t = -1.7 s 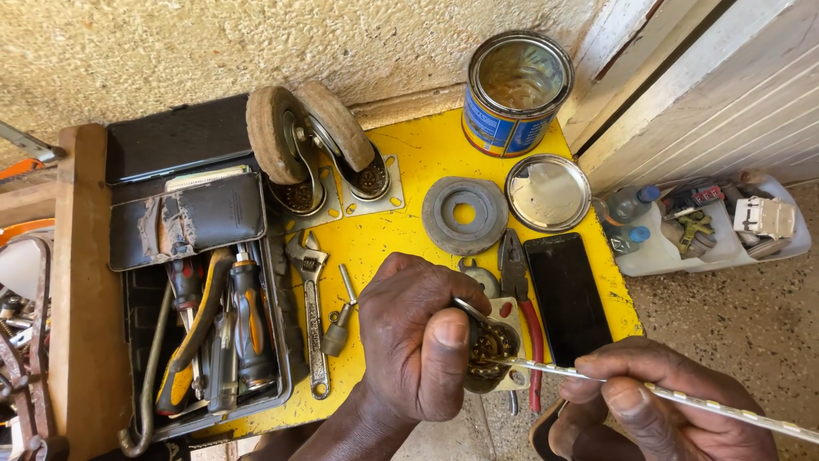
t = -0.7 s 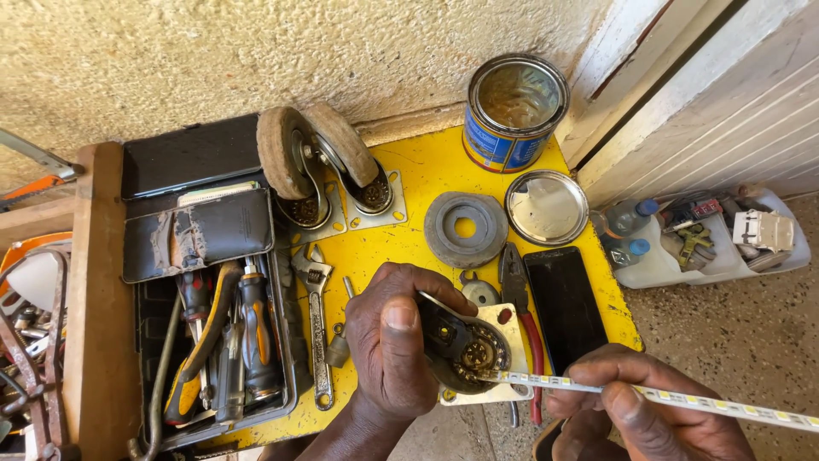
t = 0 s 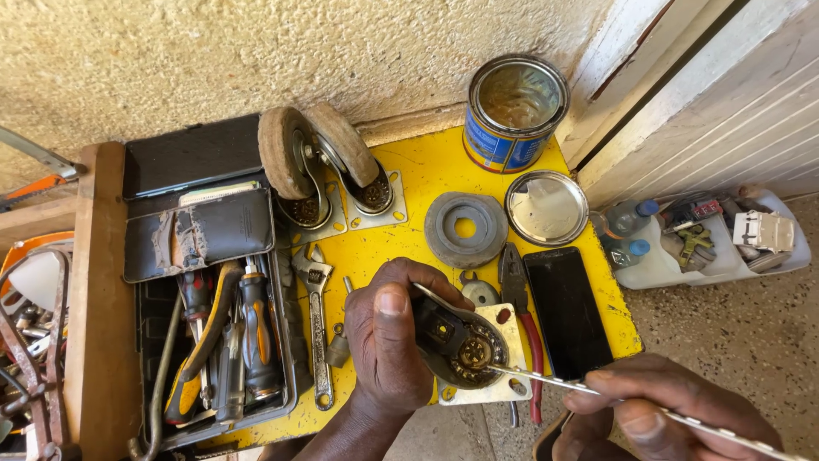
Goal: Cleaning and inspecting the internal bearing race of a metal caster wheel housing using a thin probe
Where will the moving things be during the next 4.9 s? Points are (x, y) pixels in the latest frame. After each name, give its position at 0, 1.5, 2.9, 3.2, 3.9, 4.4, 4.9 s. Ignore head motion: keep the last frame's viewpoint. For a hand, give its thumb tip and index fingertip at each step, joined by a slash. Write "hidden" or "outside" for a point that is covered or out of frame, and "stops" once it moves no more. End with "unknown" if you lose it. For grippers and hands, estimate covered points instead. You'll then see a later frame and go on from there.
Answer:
metal caster wheel housing with mounting plate: (462, 346) (485, 362) (470, 358) (461, 364) (464, 347) (479, 361) (449, 333)
thin white LED strip probe: (659, 412) (651, 443) (671, 415) (689, 362) (654, 411) (652, 416) (651, 418)
left hand: (393, 286)/(456, 302) (427, 348)/(479, 336) (442, 319)/(467, 336) (435, 290)/(449, 328) (427, 258)/(430, 309) (457, 285)/(452, 318) (472, 301)/(466, 323)
right hand: (622, 416)/(592, 380) (600, 442)/(565, 424) (632, 415)/(600, 399) (665, 358)/(617, 344) (614, 410)/(591, 384) (603, 418)/(580, 379) (599, 412)/(575, 384)

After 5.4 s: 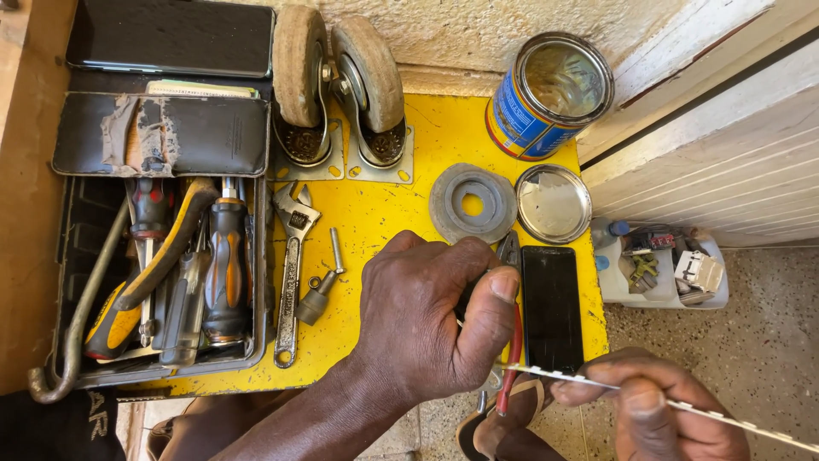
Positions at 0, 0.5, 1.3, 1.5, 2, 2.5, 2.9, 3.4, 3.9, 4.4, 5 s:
metal caster wheel housing with mounting plate: (463, 307) (495, 340) (514, 339) (511, 339) (501, 342) (474, 324) (479, 325) (501, 331) (514, 344) (536, 352) (533, 341)
thin white LED strip probe: (671, 403) (620, 440) (672, 417) (671, 437) (685, 437) (689, 423) (657, 458) (678, 387) (675, 427) (667, 430) (660, 396)
left hand: (507, 277)/(487, 301) (492, 260)/(463, 292) (494, 275)/(504, 312) (493, 263)/(505, 309) (487, 255)/(501, 304) (442, 217)/(466, 276) (463, 235)/(451, 282) (483, 257)/(485, 286) (495, 291)/(508, 313) (541, 341)/(524, 324) (524, 323)/(516, 317)
right hand: (636, 396)/(600, 372) (567, 448)/(558, 392) (632, 410)/(578, 397) (627, 426)/(580, 412) (653, 432)/(598, 411) (640, 401)/(604, 370) (594, 418)/(572, 390) (626, 374)/(596, 359) (638, 430)/(596, 406) (605, 421)/(570, 399) (619, 390)/(591, 377)

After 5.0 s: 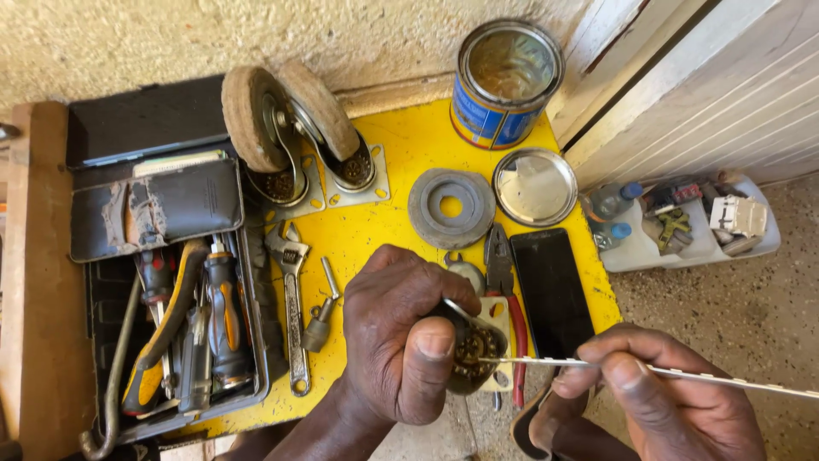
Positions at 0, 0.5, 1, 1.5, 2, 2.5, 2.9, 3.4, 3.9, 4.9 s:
metal caster wheel housing with mounting plate: (473, 343) (482, 349) (476, 345) (473, 345) (468, 346) (462, 342) (449, 334) (455, 337) (444, 325) (449, 333)
thin white LED strip probe: (658, 371) (655, 399) (645, 386) (658, 385) (652, 377) (654, 382) (651, 395) (670, 379) (649, 413) (658, 407)
left hand: (437, 332)/(472, 319) (450, 347)/(482, 324) (446, 344)/(476, 325) (438, 334)/(472, 321) (434, 333)/(470, 320) (416, 293)/(466, 311) (365, 237)/(443, 275) (402, 272)/(457, 293) (389, 251)/(424, 290) (399, 273)/(451, 291)
right hand: (614, 371)/(588, 362) (604, 398)/(569, 385) (592, 388)/(567, 375) (616, 392)/(581, 379) (618, 384)/(580, 374) (604, 391)/(572, 369) (600, 404)/(566, 371) (649, 385)/(612, 358) (611, 418)/(583, 376) (618, 409)/(582, 375)

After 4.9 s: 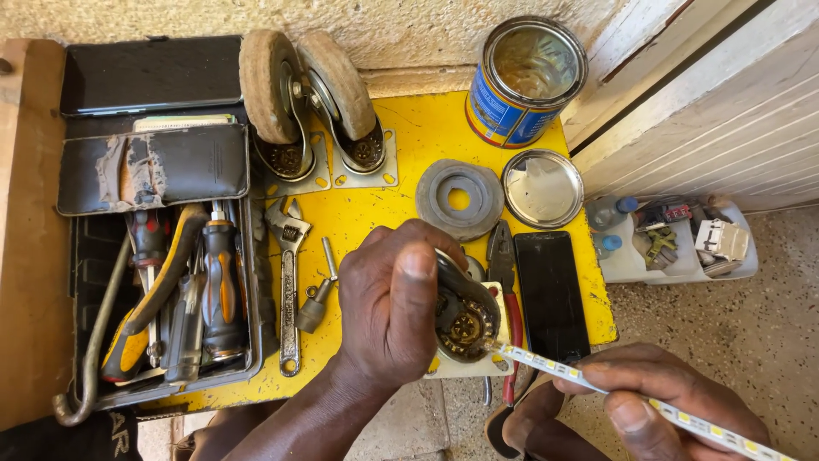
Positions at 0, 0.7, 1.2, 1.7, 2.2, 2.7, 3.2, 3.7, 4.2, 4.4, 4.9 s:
metal caster wheel housing with mounting plate: (463, 318) (486, 325) (496, 330) (490, 331) (489, 332) (463, 312) (460, 313) stops
thin white LED strip probe: (658, 407) (643, 422) (666, 387) (665, 373) (649, 377) (624, 422) (629, 444) (660, 417) (657, 371) (677, 375) (681, 388)
left hand: (423, 251)/(464, 277) (489, 340)/(496, 316) (471, 326)/(489, 309) (453, 323)/(485, 309) (441, 301)/(490, 305) (376, 231)/(453, 259) (364, 226)/(446, 256) (368, 222)/(447, 254) (380, 226)/(451, 258) (377, 220)/(449, 258) (363, 205)/(442, 247)
right hand: (619, 406)/(582, 372) (579, 402)/(552, 378) (622, 385)/(583, 377) (637, 380)/(592, 364) (608, 374)/(574, 358) (579, 428)/(541, 371) (573, 428)/(548, 393) (622, 425)/(577, 393) (613, 350)/(578, 332) (647, 357)/(612, 336) (640, 397)/(607, 365)

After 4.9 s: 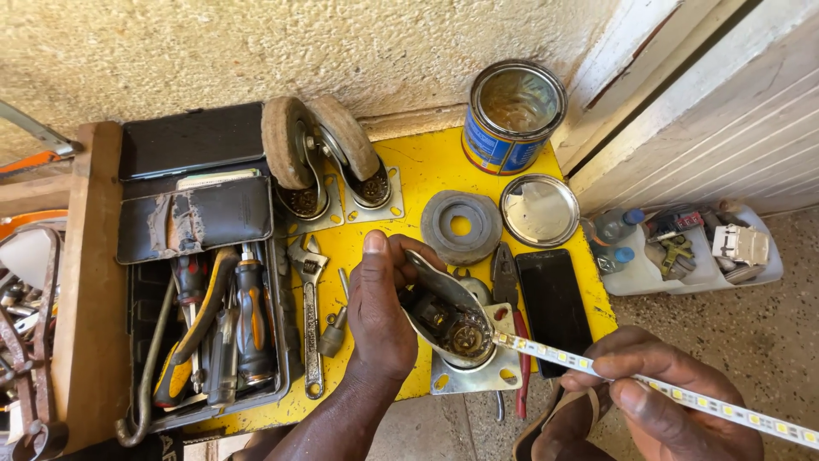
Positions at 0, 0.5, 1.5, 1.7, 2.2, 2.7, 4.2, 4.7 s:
metal caster wheel housing with mounting plate: (456, 328) (456, 325) (461, 330) (456, 332) (457, 335) (461, 350) (466, 377) (465, 377)
thin white LED strip probe: (663, 388) (658, 384) (652, 372) (648, 369) (592, 408) (602, 399) (630, 411) (633, 407)
left hand: (368, 238)/(442, 270) (375, 237)/(441, 272) (411, 249)/(447, 283) (422, 248)/(425, 295) (429, 253)/(432, 294) (438, 247)/(420, 296) (475, 265)/(443, 319) (470, 263)/(440, 318)
right hand: (627, 399)/(596, 371) (605, 372)/(582, 350) (620, 385)/(606, 345) (611, 383)/(618, 346) (549, 401)/(545, 368) (556, 388)/(554, 368) (541, 391)/(533, 389) (542, 395)/(535, 392)

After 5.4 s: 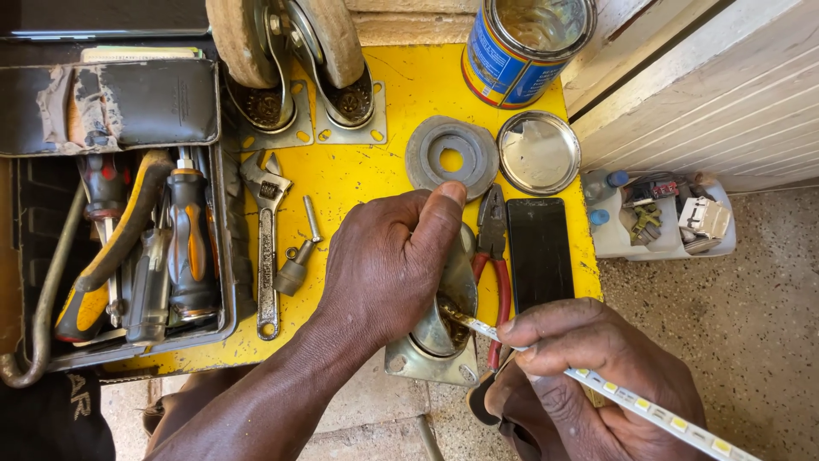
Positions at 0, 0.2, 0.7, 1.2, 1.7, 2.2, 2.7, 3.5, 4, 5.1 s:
metal caster wheel housing with mounting plate: (443, 320) (442, 311) (441, 305) (437, 282) (442, 275) (435, 257) (442, 258) (459, 264) (468, 265) (486, 269)
thin white LED strip probe: (622, 397) (612, 403) (619, 386) (601, 414) (611, 372) (568, 431) (609, 432) (577, 420) (608, 407) (628, 404)
left hand: (454, 189)/(407, 250) (450, 183)/(406, 245) (442, 178)/(402, 240) (417, 157)/(379, 215) (410, 155)/(380, 212) (379, 144)/(383, 206) (378, 150)/(437, 203) (433, 205)/(449, 226) (445, 217)/(457, 230) (524, 290)/(486, 255)
right hand: (538, 369)/(526, 363) (535, 376)/(526, 368) (533, 364)/(533, 358) (544, 398)/(544, 392) (548, 361)/(546, 348) (518, 452)/(508, 383) (536, 410)/(545, 368) (515, 415)/(520, 382) (551, 432)/(563, 373) (561, 364)/(550, 353)

